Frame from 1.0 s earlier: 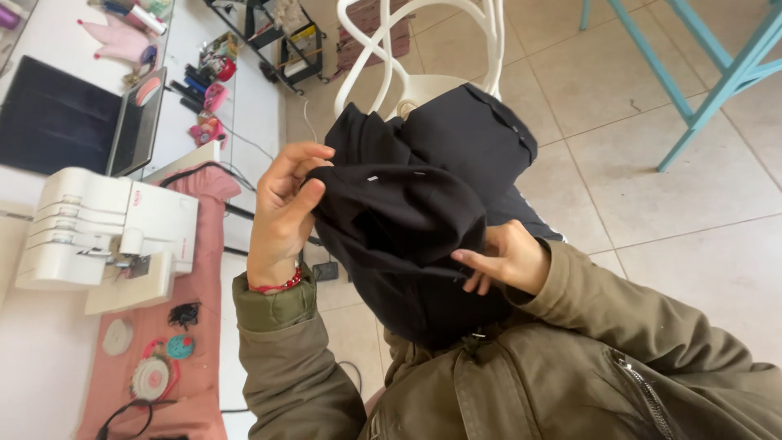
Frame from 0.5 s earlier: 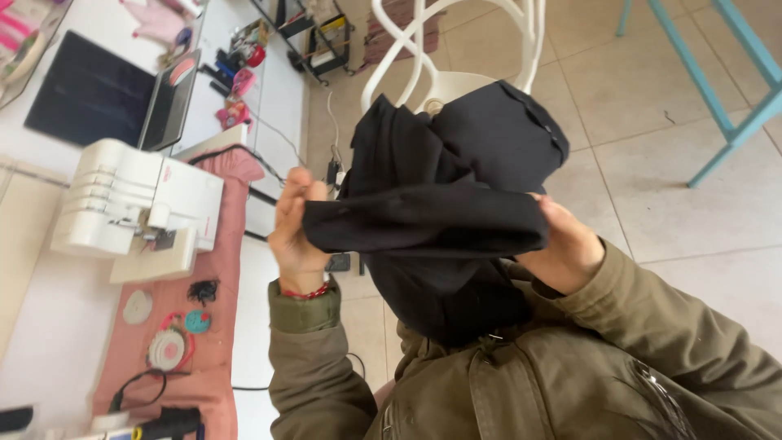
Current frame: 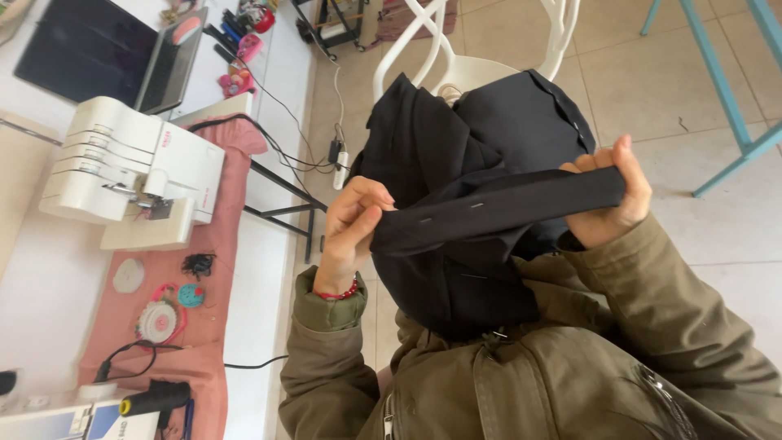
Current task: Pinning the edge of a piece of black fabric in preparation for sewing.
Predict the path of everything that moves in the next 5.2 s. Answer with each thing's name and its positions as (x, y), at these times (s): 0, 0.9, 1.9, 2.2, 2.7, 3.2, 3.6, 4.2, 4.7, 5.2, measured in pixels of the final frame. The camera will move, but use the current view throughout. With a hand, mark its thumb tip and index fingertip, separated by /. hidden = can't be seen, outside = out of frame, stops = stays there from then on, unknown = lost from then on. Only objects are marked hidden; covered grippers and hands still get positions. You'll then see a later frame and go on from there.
black fabric garment: (467, 202) (459, 198) (453, 205) (451, 203) (441, 191) (447, 190) (448, 193) (450, 187) (459, 191) (456, 190)
silver sewing pin: hidden hidden hidden hidden hidden hidden hidden (483, 233) (493, 242) (502, 235)
left hand: (375, 207)/(382, 201) (319, 174)/(340, 186) (346, 214)/(389, 217) (393, 262)/(393, 227) (307, 173)/(306, 156) (344, 217)/(348, 201) (368, 227)/(376, 205) (457, 250)/(475, 246) (484, 246)/(485, 236) (445, 244)/(438, 224)
right hand: (628, 132)/(621, 187) (579, 169)/(566, 228) (611, 126)/(597, 184) (619, 126)/(598, 187) (549, 171)/(567, 171) (573, 192)/(582, 199) (549, 208)/(558, 182) (533, 225)/(530, 226) (496, 249)/(503, 237) (514, 240)/(515, 234)

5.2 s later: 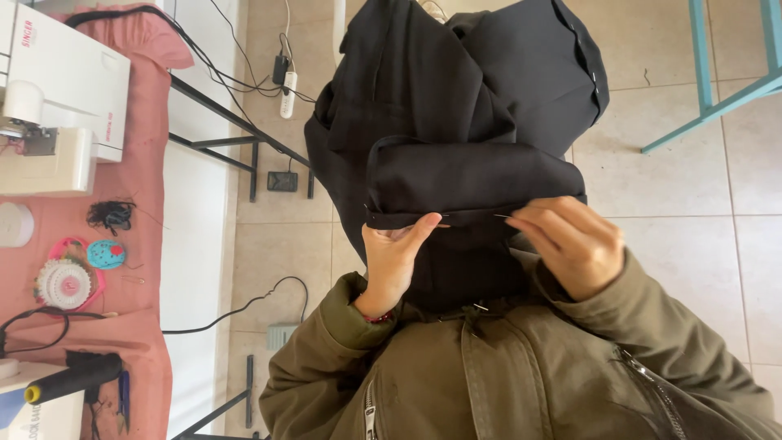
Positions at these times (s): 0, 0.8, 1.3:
silver sewing pin: (502, 216) (434, 239) (456, 233)
left hand: (434, 219)/(427, 194) (457, 229)/(450, 217) (418, 295)/(419, 282)
right hand: (516, 223)/(520, 217) (457, 237)/(449, 220) (483, 213)/(478, 217)

